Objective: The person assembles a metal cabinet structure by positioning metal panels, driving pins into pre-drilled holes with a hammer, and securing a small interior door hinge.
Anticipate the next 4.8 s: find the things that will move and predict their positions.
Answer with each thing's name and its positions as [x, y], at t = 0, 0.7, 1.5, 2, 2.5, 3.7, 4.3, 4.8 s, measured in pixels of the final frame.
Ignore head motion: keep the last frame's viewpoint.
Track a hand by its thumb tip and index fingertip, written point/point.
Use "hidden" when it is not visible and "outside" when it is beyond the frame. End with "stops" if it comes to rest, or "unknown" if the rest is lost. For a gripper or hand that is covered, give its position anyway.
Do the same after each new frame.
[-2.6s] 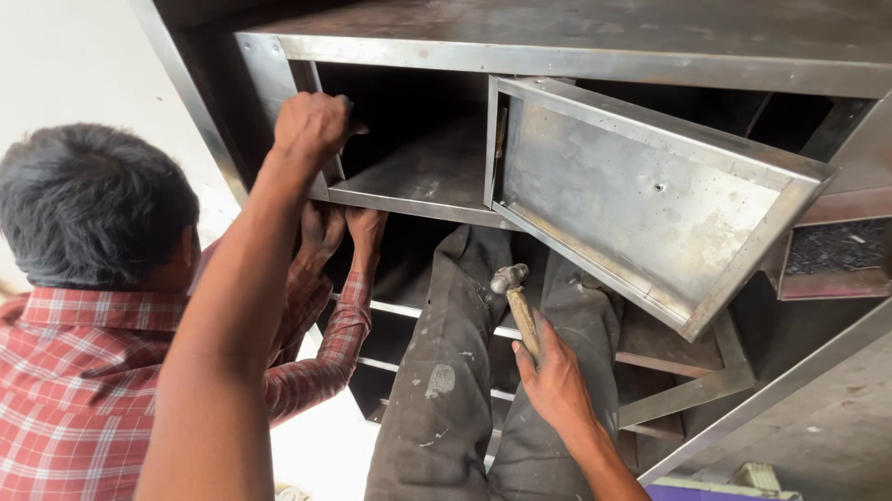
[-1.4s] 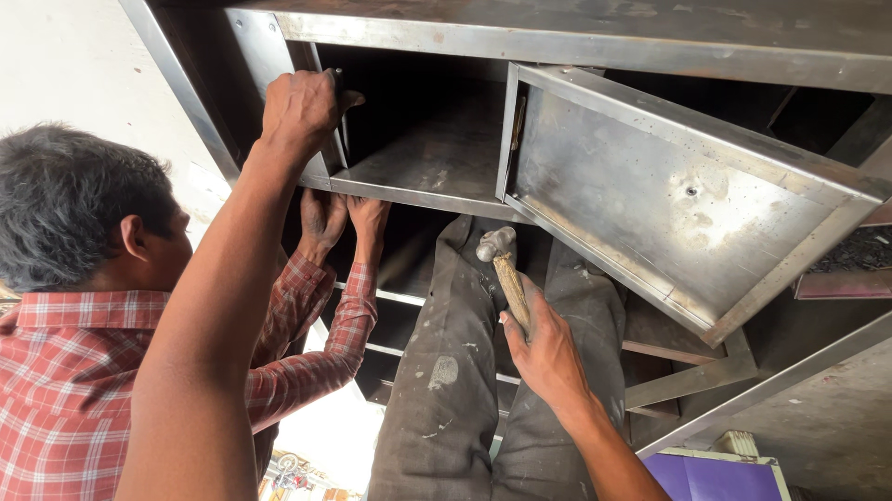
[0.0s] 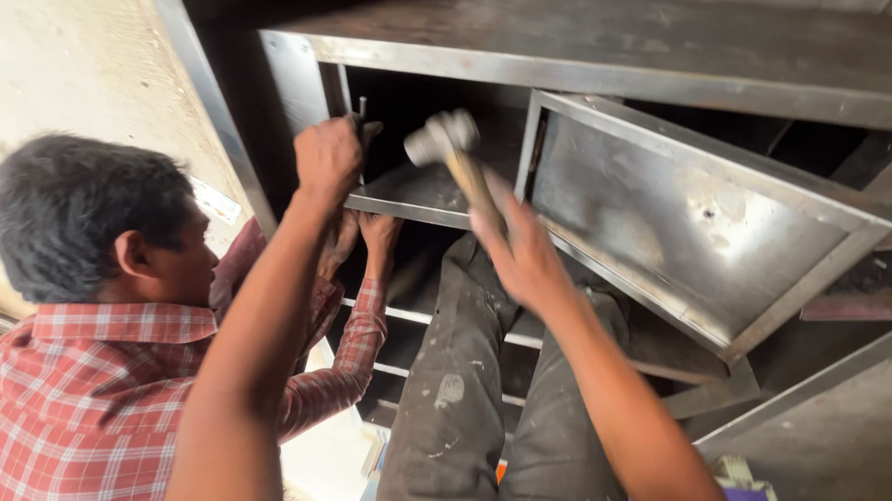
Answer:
ball-peen hammer with wooden handle: [467, 174] [393, 93] [603, 275] [865, 299] outside [592, 330] [497, 228] [287, 278]
thin steel punch rod: [362, 128] [360, 129] [522, 238] [680, 281] [844, 326] stops
yellow-handled screwdriver: hidden hidden hidden hidden [527, 187] [495, 105] [415, 251] [373, 197]
left hand: [377, 124]/[353, 133] [367, 125]/[355, 136] [557, 279]/[541, 275] [541, 158]/[537, 110] [559, 218]/[566, 188] [509, 112]/[496, 112] [412, 245]/[414, 240] [367, 203]/[369, 191]
right hand: [474, 216]/[487, 163] [396, 137]/[386, 76] [583, 333]/[616, 289] [847, 340]/outside outside [597, 346]/[611, 312] [482, 312]/[448, 292] [301, 343]/[278, 318]

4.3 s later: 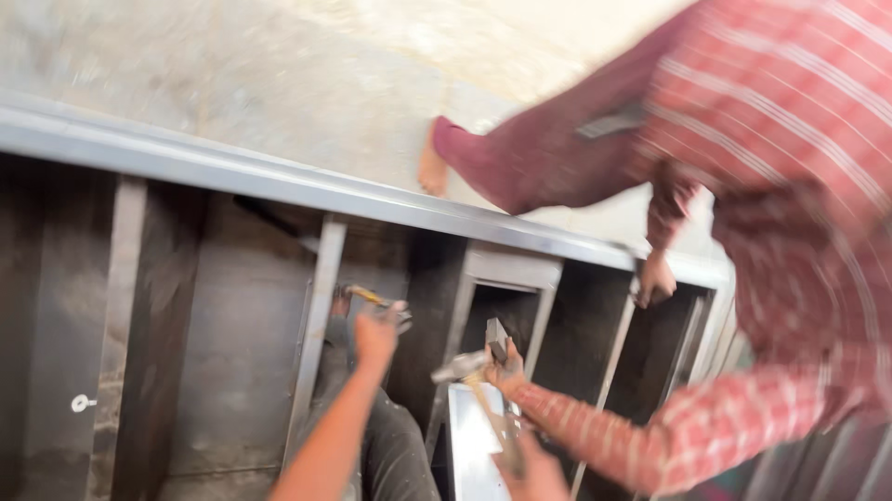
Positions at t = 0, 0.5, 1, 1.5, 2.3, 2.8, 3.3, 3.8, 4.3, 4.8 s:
ball-peen hammer with wooden handle: [488, 408] [552, 270] [515, 266] [465, 268] [466, 241] [466, 279] outside outside stops
yellow-handled screwdriver: [376, 299] [474, 278] [480, 283] [485, 281] [490, 280] [498, 288] [475, 286] [467, 295] [457, 293] [438, 298]
left hand: [400, 303]/[395, 300] [482, 280]/[486, 279] [486, 284]/[495, 281] [488, 284]/[496, 281] [496, 289]/[504, 287] [502, 288]/[506, 290] [493, 285]/[495, 284] [485, 290]/[483, 290] [476, 289]/[478, 288] [462, 287]/[464, 287]
right hand: [493, 451]/[505, 412] [564, 317]/[550, 267] [526, 307]/[508, 257] [480, 299]/[444, 264] [455, 326]/[413, 280] [505, 311]/[456, 281] outside outside outside outside

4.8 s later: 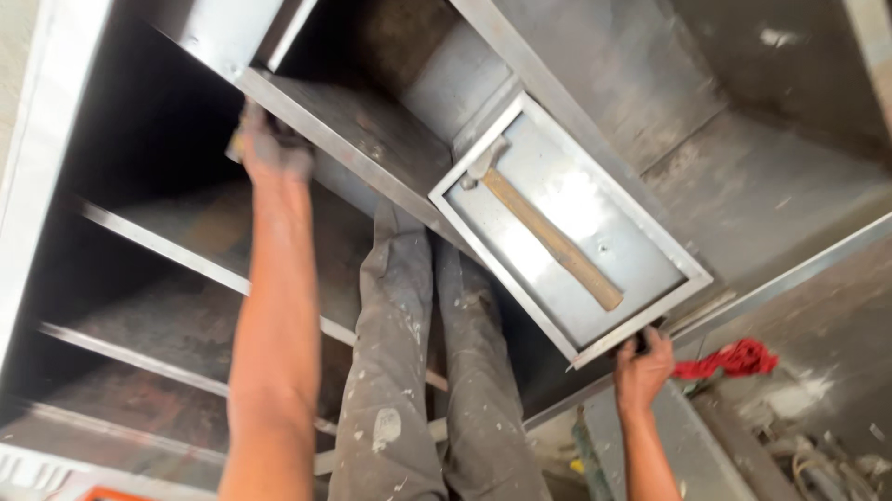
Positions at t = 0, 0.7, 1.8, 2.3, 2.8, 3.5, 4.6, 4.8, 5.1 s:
ball-peen hammer with wooden handle: [541, 227] [541, 227] [541, 227] [532, 221] [546, 186] outside [90, 252] [154, 207] outside
yellow-handled screwdriver: [243, 139] [185, 121] hidden hidden hidden hidden hidden hidden hidden
left hand: [250, 95]/[263, 82] [214, 121]/[221, 128] [153, 1]/outside unknown
right hand: [631, 332]/[640, 323] [353, 71]/[350, 71] [273, 75]/[292, 72] [467, 207]/[503, 156] [528, 239]/[548, 208] [603, 88]/outside [98, 251]/[84, 255] [90, 194]/[96, 186] [117, 275]/[115, 263]

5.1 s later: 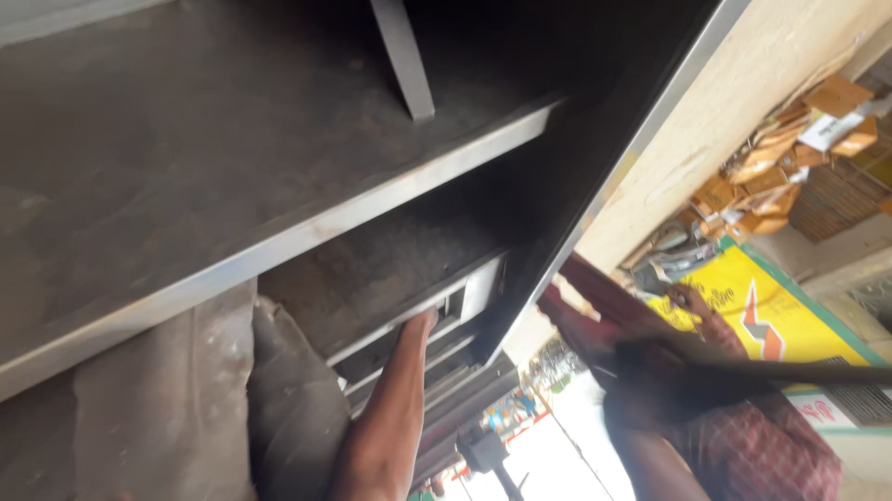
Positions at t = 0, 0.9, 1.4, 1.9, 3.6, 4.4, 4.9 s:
ball-peen hammer with wooden handle: [760, 376] [489, 301] [507, 283] [462, 313] outside outside [335, 373]
yellow-handled screwdriver: hidden hidden hidden hidden outside outside [352, 413]
rectangular steel block: hidden hidden hidden [392, 357] hidden [378, 342] [539, 283]
small hinged steel door: [277, 462] [277, 462] [277, 462] [277, 462] [277, 462] [326, 451] [368, 345]
left hand: [436, 258]/[424, 245] [414, 251]/[415, 237] [428, 247]/[435, 241] [453, 307]/[433, 343] [563, 386]/[576, 385] [423, 486]/[411, 460] [424, 407]/[425, 377]
right hand: [533, 343]/[529, 297] [530, 339]/[522, 315] [514, 346]/[522, 297] [507, 344]/[529, 317] outside outside [394, 491]/[382, 478]

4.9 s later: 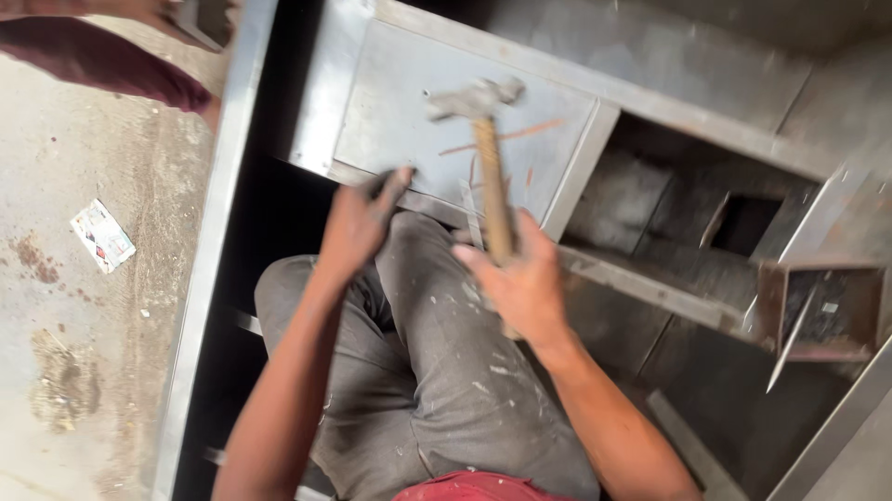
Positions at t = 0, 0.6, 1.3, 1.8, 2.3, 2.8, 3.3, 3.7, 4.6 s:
ball-peen hammer with wooden handle: [492, 188] [329, 126] [297, 44] [294, 99] [474, 168] outside outside [542, 60] [467, 87]
thin steel punch rod: [793, 334] [793, 334] [793, 334] [793, 334] [793, 334] [793, 334] [723, 311] [375, 53] [316, 39]
yellow-handled screwdriver: [474, 225] [150, 185] [142, 200] [150, 188] [279, 183] [411, 164] stops
left hand: [401, 182]/[390, 178] [180, 187]/[193, 202] [178, 186]/[186, 207] [175, 189]/[178, 203] [331, 186]/[293, 147] [644, 278]/[637, 257] [738, 321]/[700, 308] [369, 25]/[383, 41] [289, 5]/[304, 11]
right hand: [454, 252]/[475, 226] [314, 168]/[326, 145] [274, 72]/[286, 71] [276, 126]/[292, 113] [452, 214]/[480, 205] [874, 398]/outside [817, 335]/[871, 332] [505, 114]/[535, 107] [444, 111]/[456, 118]

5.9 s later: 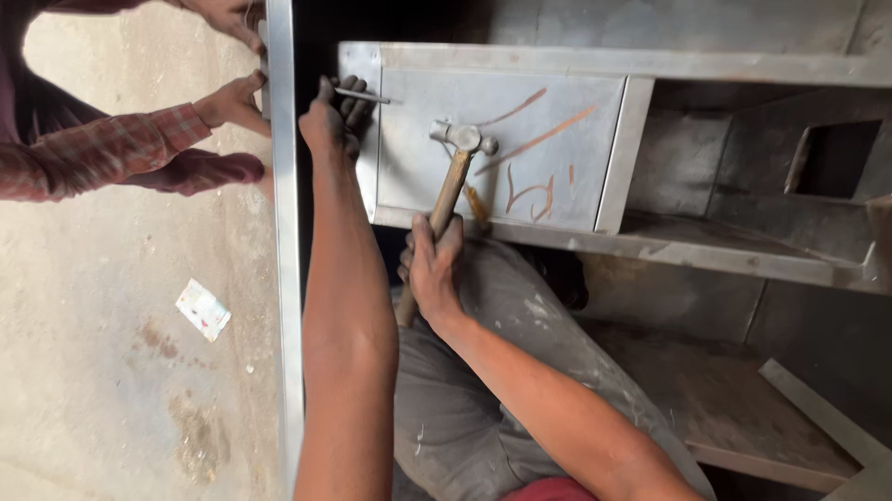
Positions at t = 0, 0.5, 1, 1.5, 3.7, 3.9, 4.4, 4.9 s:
ball-peen hammer with wooden handle: [443, 212] [411, 281] [417, 279] [421, 270] hidden outside outside [855, 326]
thin steel punch rod: [360, 95] [354, 207] [354, 205] [352, 197] outside stops
yellow-handled screwdriver: [467, 186] [467, 186] [467, 186] [467, 186] [440, 184] [409, 181] [344, 141] [316, 179]
rectangular steel block: hidden hidden hidden hidden [334, 151] [334, 151] [332, 87] hidden
left hand: [322, 78]/[340, 79] [316, 192]/[329, 190] [314, 193]/[327, 192] [314, 191]/[324, 185] [468, 203]/[475, 179] [417, 192]/[409, 179] [339, 131]/[306, 105] [315, 162]/[320, 168]
right hand: [416, 214]/[428, 225] [398, 300]/[421, 282] [401, 296]/[414, 283] [402, 281]/[409, 287] unknown

